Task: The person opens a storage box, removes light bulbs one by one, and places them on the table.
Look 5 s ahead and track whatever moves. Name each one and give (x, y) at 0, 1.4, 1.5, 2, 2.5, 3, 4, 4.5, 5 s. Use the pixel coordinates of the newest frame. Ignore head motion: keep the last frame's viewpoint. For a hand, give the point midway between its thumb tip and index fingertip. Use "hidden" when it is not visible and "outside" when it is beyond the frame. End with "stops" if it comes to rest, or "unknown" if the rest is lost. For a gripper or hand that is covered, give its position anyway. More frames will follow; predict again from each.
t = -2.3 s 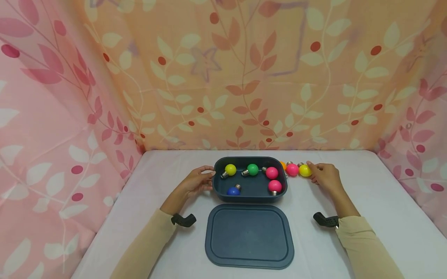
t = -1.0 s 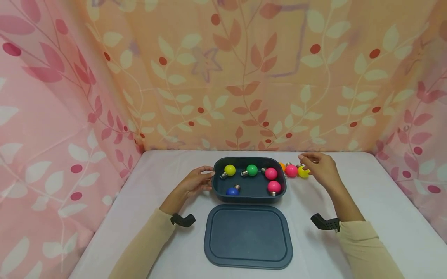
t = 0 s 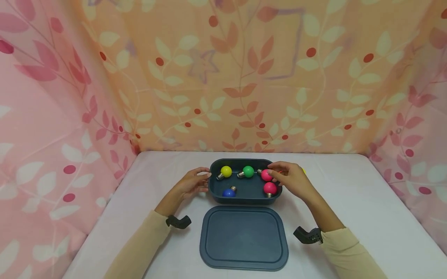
blue light bulb: (229, 193) (229, 193) (229, 193) (228, 193) (226, 193) (228, 190) (257, 179) (276, 175) (297, 170)
right hand: (267, 170) (232, 189) (230, 190) (227, 194) (226, 194) (225, 193) (253, 179) (274, 175) (297, 168)

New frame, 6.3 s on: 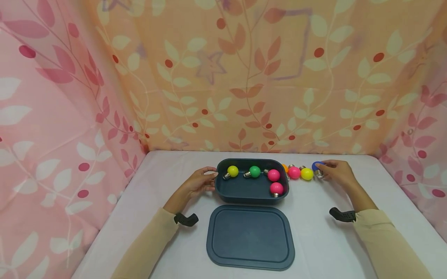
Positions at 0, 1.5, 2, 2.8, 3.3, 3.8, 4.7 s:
right hand: (320, 164) (320, 164) (314, 161) (279, 163) (257, 169) (251, 173) (248, 180)

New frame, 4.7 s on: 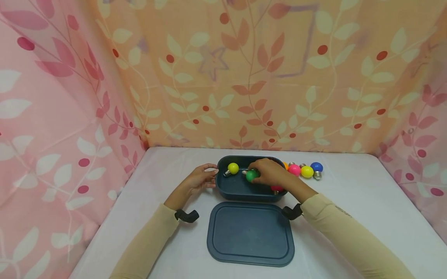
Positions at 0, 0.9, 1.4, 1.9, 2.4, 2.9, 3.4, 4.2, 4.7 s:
green light bulb: (251, 175) (272, 170) (289, 175) (299, 181) (297, 190) (295, 190) (294, 189) stops
right hand: (249, 177) (271, 172) (289, 176) (300, 182) (298, 191) (296, 190) (295, 189) (299, 183) (288, 180)

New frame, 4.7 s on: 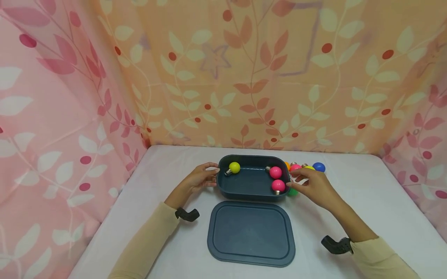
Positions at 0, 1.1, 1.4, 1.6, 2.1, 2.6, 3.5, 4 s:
pink light bulb: (278, 186) (277, 186) (276, 187) (275, 187) (274, 186) (273, 180) (293, 176) (305, 182)
right hand: (289, 181) (276, 191) (277, 191) (275, 191) (274, 190) (270, 182) (294, 176) (306, 182)

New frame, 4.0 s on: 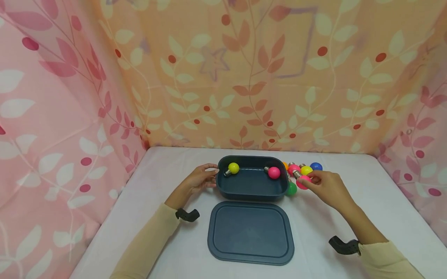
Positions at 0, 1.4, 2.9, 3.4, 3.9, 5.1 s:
right hand: (304, 181) (306, 188) (313, 174) (296, 167) (270, 166) (230, 171)

